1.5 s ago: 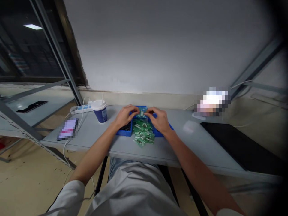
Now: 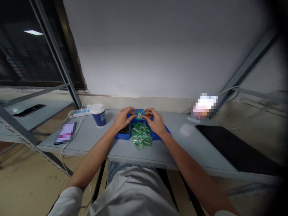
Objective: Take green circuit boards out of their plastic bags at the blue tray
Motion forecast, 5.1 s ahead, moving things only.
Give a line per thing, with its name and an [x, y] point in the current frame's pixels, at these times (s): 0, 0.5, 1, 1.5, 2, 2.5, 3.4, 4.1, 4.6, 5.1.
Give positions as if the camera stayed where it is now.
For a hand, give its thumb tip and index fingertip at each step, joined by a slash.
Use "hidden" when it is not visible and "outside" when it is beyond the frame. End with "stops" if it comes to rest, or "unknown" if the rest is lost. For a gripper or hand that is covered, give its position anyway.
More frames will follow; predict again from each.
green circuit board in clear bag: [140, 115] [146, 110] [140, 117] [140, 117] [140, 117] hidden hidden hidden hidden hidden
green circuit board in clear bag: hidden hidden hidden hidden [142, 126] [140, 122] [141, 117] [141, 114] [145, 109] [140, 116]
left hand: [137, 115]/[136, 112] [132, 113]/[133, 112] [127, 118]/[130, 115] [126, 118]/[130, 116] [135, 116]/[138, 114] [137, 120]/[142, 118] [134, 116]/[138, 115] [134, 115]/[137, 114] [130, 111]/[131, 111] [124, 114]/[125, 114]
right hand: [143, 116]/[144, 113] [149, 109]/[150, 108] [144, 115]/[143, 116] [146, 130]/[145, 130] [147, 123]/[143, 124] [143, 117]/[144, 116] [148, 117]/[143, 115] [147, 117]/[144, 114] [148, 109]/[151, 107] [140, 111]/[139, 111]

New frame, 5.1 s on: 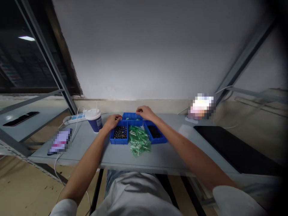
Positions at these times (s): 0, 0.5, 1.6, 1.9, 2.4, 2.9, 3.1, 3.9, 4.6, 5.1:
left hand: [121, 118]/[123, 117] [124, 121]/[124, 120] [126, 122]/[126, 120] [126, 121]/[126, 119] [126, 121]/[128, 119] [132, 121]/[132, 114] [132, 122]/[134, 116] [131, 118]/[131, 116] [131, 117]/[130, 117] [129, 115]/[129, 115]
right hand: [137, 113]/[136, 114] [141, 126]/[142, 129] [141, 119]/[140, 120] [142, 117]/[141, 118] [141, 116]/[142, 118] [141, 116]/[141, 118] [140, 118]/[140, 118] [138, 117]/[141, 116] [137, 117]/[139, 119] [141, 116]/[139, 114]

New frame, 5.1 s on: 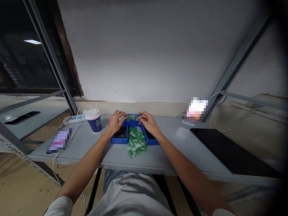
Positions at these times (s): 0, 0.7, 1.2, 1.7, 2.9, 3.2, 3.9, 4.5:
green circuit board in clear bag: hidden [134, 134] [133, 124] [132, 120] [133, 119] [133, 117] stops
right hand: [139, 118]/[138, 116] [135, 139]/[134, 138] [136, 120]/[135, 119] [135, 123]/[132, 118] [137, 119]/[136, 117] [140, 119]/[135, 117] [136, 119]/[138, 120] [137, 119]/[134, 119]

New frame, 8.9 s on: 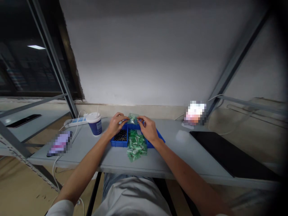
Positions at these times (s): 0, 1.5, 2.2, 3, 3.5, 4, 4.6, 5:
green circuit board in clear bag: hidden hidden [132, 131] [133, 125] [131, 122] [131, 122] [131, 123] [132, 120]
right hand: [139, 121]/[137, 119] [137, 116]/[136, 116] [132, 135]/[135, 134] [134, 120]/[133, 123] [133, 122]/[134, 124] [134, 123]/[133, 126] [133, 124]/[131, 122] [134, 122]/[133, 116]

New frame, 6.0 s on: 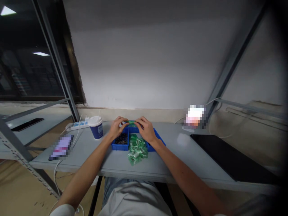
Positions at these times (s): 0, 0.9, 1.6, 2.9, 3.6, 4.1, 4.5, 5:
green circuit board in clear bag: hidden hidden hidden [136, 137] [134, 130] [133, 127] stops
left hand: [128, 124]/[128, 122] [128, 123]/[128, 124] [129, 124]/[129, 126] [129, 124]/[129, 127] [132, 130]/[132, 130] stops
right hand: [135, 123]/[133, 123] [135, 123]/[135, 122] [136, 122]/[136, 121] [136, 141]/[138, 139] [135, 127]/[134, 128] stops

